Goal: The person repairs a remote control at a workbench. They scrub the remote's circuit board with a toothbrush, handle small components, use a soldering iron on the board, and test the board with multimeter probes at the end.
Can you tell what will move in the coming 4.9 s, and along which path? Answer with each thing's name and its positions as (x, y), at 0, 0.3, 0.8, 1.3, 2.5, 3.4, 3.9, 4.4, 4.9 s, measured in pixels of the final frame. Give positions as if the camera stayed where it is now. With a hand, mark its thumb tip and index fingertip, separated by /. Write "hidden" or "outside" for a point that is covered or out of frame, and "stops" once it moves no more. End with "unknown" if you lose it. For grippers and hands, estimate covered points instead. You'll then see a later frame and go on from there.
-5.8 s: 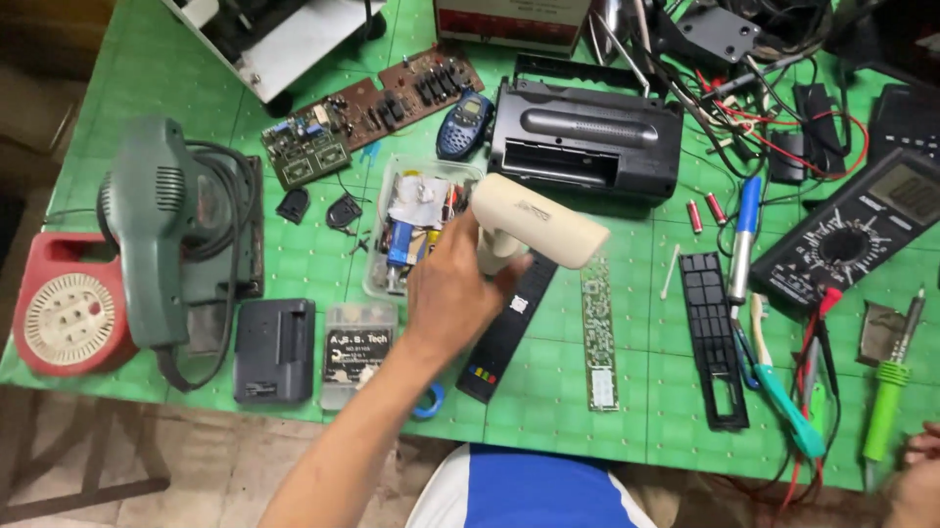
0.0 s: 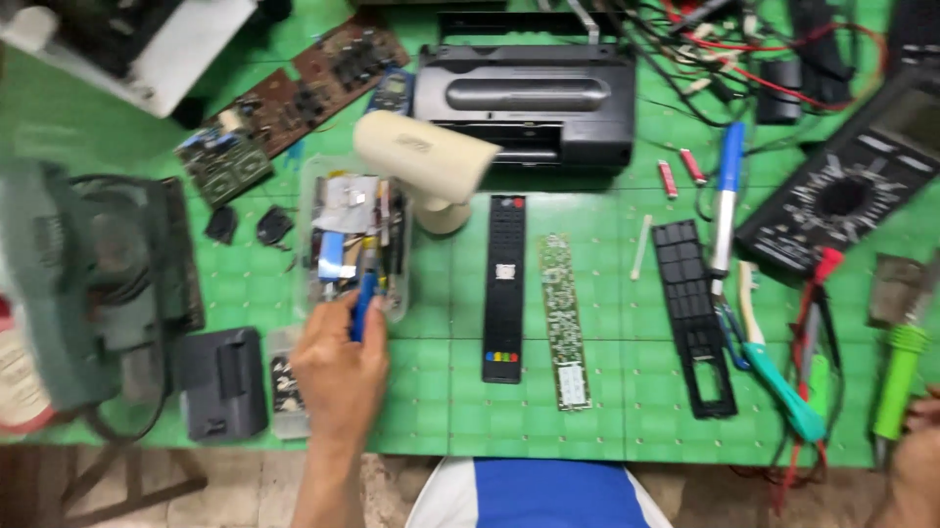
blue-handled screwdriver: (363, 298) (358, 267) (362, 283) (573, 368) (655, 314) stops
left hand: (374, 304)/(360, 293) (365, 277)/(348, 276) (364, 279)/(346, 273) (582, 371)/(547, 388) (579, 314)/(554, 328) (504, 301)/(475, 282) (544, 378)/(531, 326) (544, 364)/(535, 320) (548, 364)/(537, 320)
right hand: outside/(920, 393) outside/(924, 396) outside/(923, 398) outside/(927, 392) outside/(927, 400) (669, 427)/(664, 415) (597, 397)/(586, 364) (590, 367)/(572, 360) (563, 351)/(570, 379)

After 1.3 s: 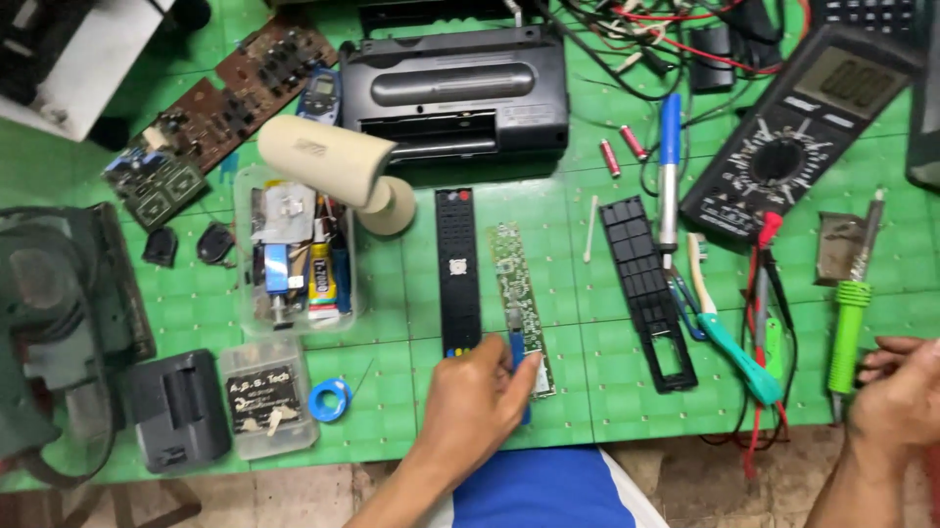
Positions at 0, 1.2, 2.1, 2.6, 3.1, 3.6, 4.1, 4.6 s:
blue-handled screwdriver: (519, 359) (597, 296) stops
narrow green circuit board: (519, 305) (519, 305) (519, 305) (519, 305) (523, 307) (526, 306) (530, 298) (514, 328)
left hand: (537, 359)/(505, 380) (528, 303)/(504, 319) (453, 297)/(422, 280) (498, 371)/(485, 319) (499, 357)/(490, 313) (502, 357)/(491, 313) (544, 314)/(518, 260) (500, 298)/(546, 275)
right hand: (937, 349)/(882, 343) (916, 358)/(882, 350) (627, 406)/(622, 395) (557, 384)/(546, 351) (549, 354)/(533, 348) (521, 340)/(530, 368) (532, 358)/(548, 382) (537, 370)/(541, 359)

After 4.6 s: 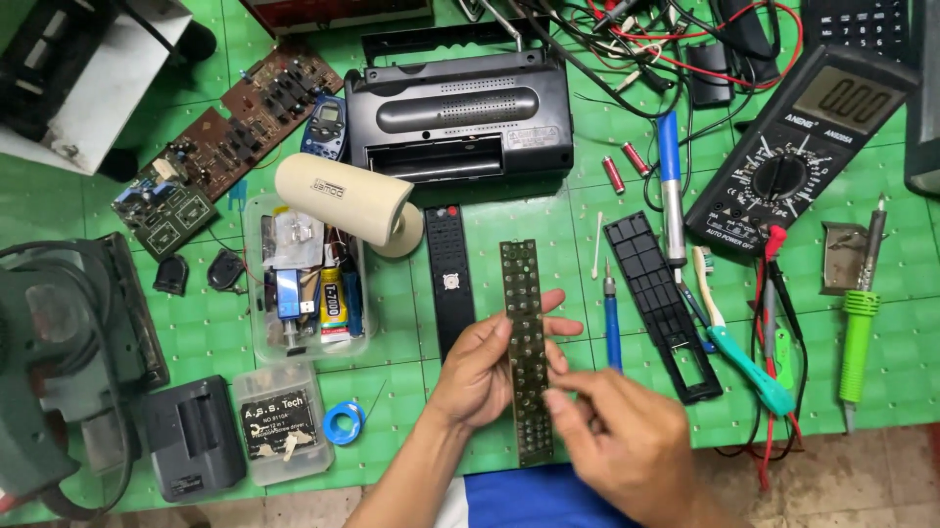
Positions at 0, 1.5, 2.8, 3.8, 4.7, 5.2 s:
small green-handled knife: (783, 352) (783, 352) (783, 352) (783, 352) (785, 343) (800, 339)
left hand: (512, 322)/(556, 296) (515, 307)/(566, 335) (513, 309)/(560, 338) (510, 315)/(575, 319) stops
right hand: (553, 395)/(556, 384) (551, 288)/(543, 271) (554, 291)/(550, 277) (788, 350)/(806, 358) (780, 359)/(795, 367) (800, 357)/(797, 336)

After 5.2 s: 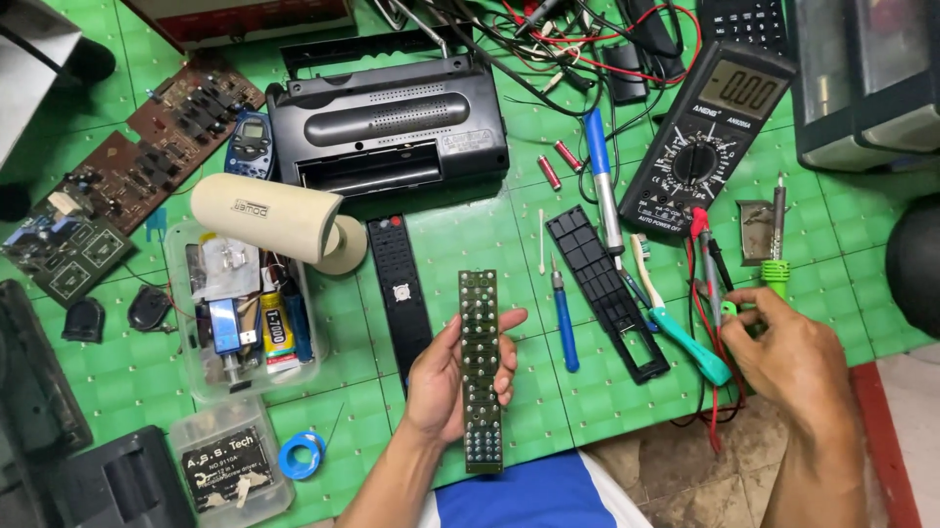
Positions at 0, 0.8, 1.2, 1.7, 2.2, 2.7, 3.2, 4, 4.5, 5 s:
small green-handled knife: (730, 309) (787, 295) (625, 299) (510, 270) (501, 275) (497, 276) (496, 276) (495, 278) (491, 292) (527, 279)
left hand: (460, 316)/(524, 313) (459, 315)/(525, 314) (460, 317)/(522, 306) (464, 321)/(525, 318) (470, 322)/(525, 326) (472, 323)/(525, 333) (471, 322)/(523, 332) (465, 316)/(510, 356) (464, 316)/(511, 345) (469, 318)/(518, 333)
right hand: (733, 326)/(728, 307) (801, 308)/(808, 289) (624, 300)/(602, 292) (544, 273)/(522, 280) (532, 284)/(524, 294) (527, 281)/(519, 295) (526, 283)/(517, 295) (523, 283)/(515, 294) (517, 291)/(508, 300) (528, 286)/(531, 272)

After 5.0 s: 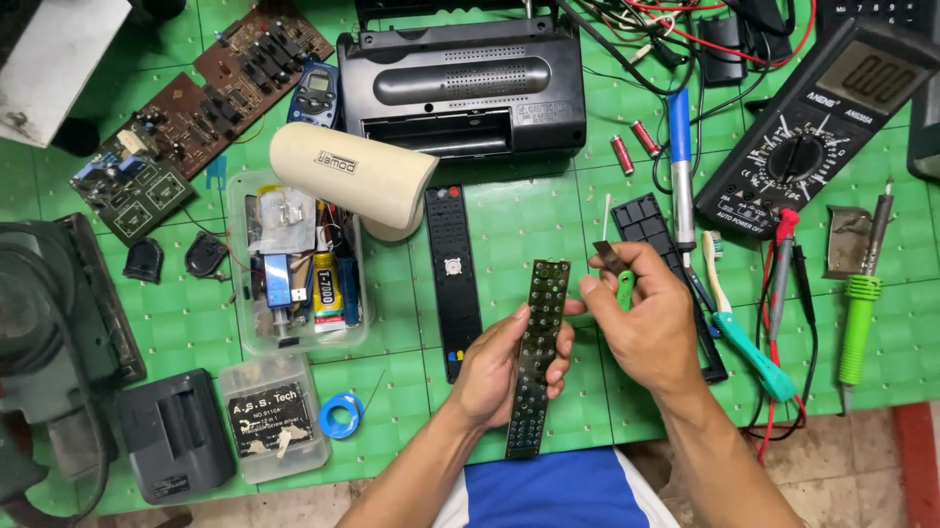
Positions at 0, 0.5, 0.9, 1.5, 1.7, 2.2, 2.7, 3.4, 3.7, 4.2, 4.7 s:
small green-handled knife: (620, 274) (607, 285) (591, 279) (598, 273) (588, 270) (578, 296) (591, 300) (606, 293) (601, 295) (585, 315) (596, 316)
left hand: (525, 304)/(574, 325) (529, 300)/(571, 331) (528, 295)/(575, 335) (528, 298)/(576, 326) (528, 300)/(573, 327) (519, 307)/(560, 327) (516, 308)/(565, 299) (522, 309)/(565, 325) (528, 317)/(575, 320) (523, 316)/(567, 336) (511, 312)/(562, 305)
right hand: (592, 278)/(597, 263) (576, 269)/(571, 257) (573, 267)/(568, 262) (575, 278)/(571, 268) (572, 280)/(568, 269) (562, 272)/(566, 277) (569, 270)/(570, 266) (567, 281)/(570, 275) (570, 288)/(574, 283) (564, 293)/(572, 294) (569, 270)/(565, 261)

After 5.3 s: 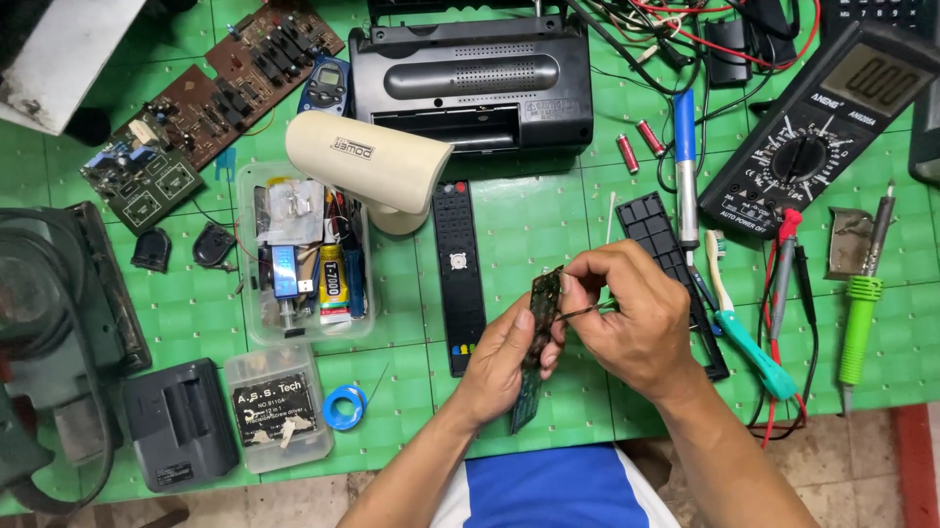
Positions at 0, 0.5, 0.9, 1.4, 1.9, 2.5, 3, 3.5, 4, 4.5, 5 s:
small green-handled knife: (590, 309) (585, 318) (592, 312) (584, 324) (586, 327) (591, 337) (595, 350) (594, 355) (595, 360) (618, 338) (640, 298)
left hand: (525, 311)/(567, 319) (522, 313)/(566, 324) (523, 315)/(567, 293) (521, 317)/(561, 289) (519, 320)/(567, 309) (515, 301)/(572, 342) (525, 300)/(565, 331) (526, 304)/(562, 328) (526, 300)/(566, 331) (522, 295)/(572, 351) (524, 294)/(585, 313)
right hand: (564, 269)/(568, 273) (567, 274)/(569, 281) (565, 281)/(565, 286) (562, 287)/(563, 290) (562, 287)/(564, 294) (561, 293)/(562, 293) (571, 299)/(570, 308) (569, 304)/(569, 315) (573, 301)/(573, 316) (580, 297)/(576, 299) (598, 273)/(588, 271)

